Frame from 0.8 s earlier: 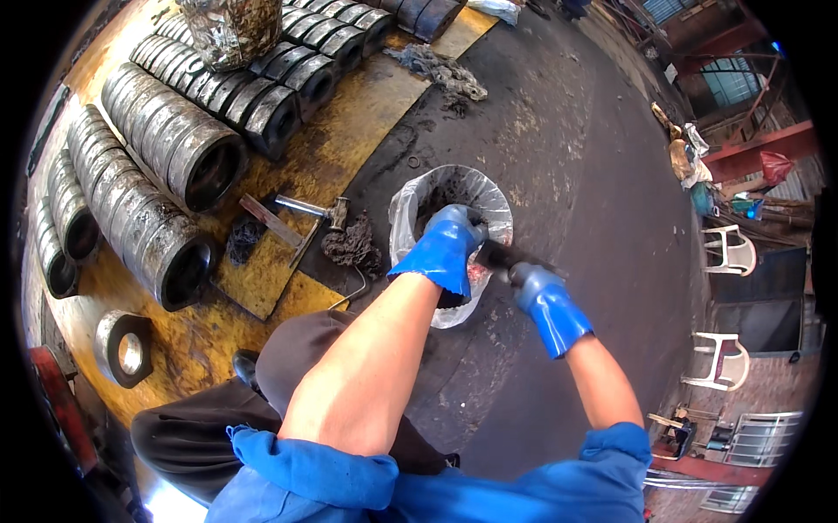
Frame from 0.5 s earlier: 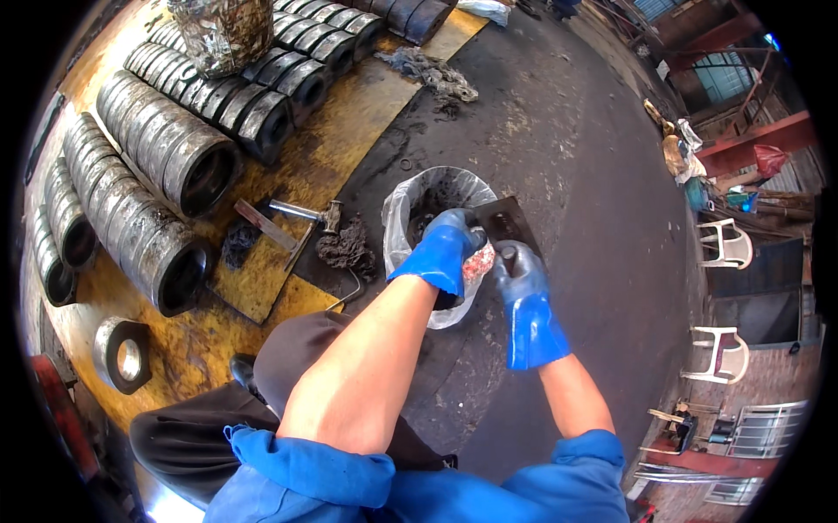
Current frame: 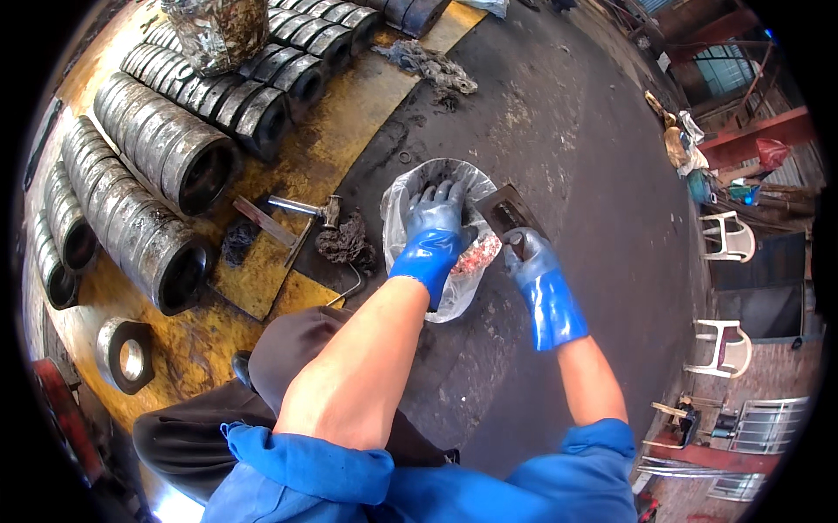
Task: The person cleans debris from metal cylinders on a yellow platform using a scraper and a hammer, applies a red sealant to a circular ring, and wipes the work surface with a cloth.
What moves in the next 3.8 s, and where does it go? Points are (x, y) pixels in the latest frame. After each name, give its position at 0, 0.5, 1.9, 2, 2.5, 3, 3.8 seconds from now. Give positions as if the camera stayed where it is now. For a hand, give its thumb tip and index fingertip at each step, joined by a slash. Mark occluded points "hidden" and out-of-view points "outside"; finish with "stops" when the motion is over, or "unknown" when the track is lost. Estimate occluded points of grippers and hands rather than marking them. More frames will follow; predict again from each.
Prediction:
flat metal scraper trowel: (509, 216) (506, 237) (519, 235) (508, 239) (521, 270) (510, 271) (506, 226)
left hand: (467, 226)/(461, 183) (466, 208)/(440, 159) (479, 264)/(475, 253) (479, 257)/(475, 245) (494, 248)/(488, 229) (505, 257)/(497, 251) (486, 214)/(495, 210)
right hand: (510, 249)/(512, 237) (509, 259)/(509, 255) (521, 249)/(510, 243) (502, 263)/(494, 256) (520, 299)/(519, 289) (489, 297)/(486, 290) (490, 254)/(497, 242)

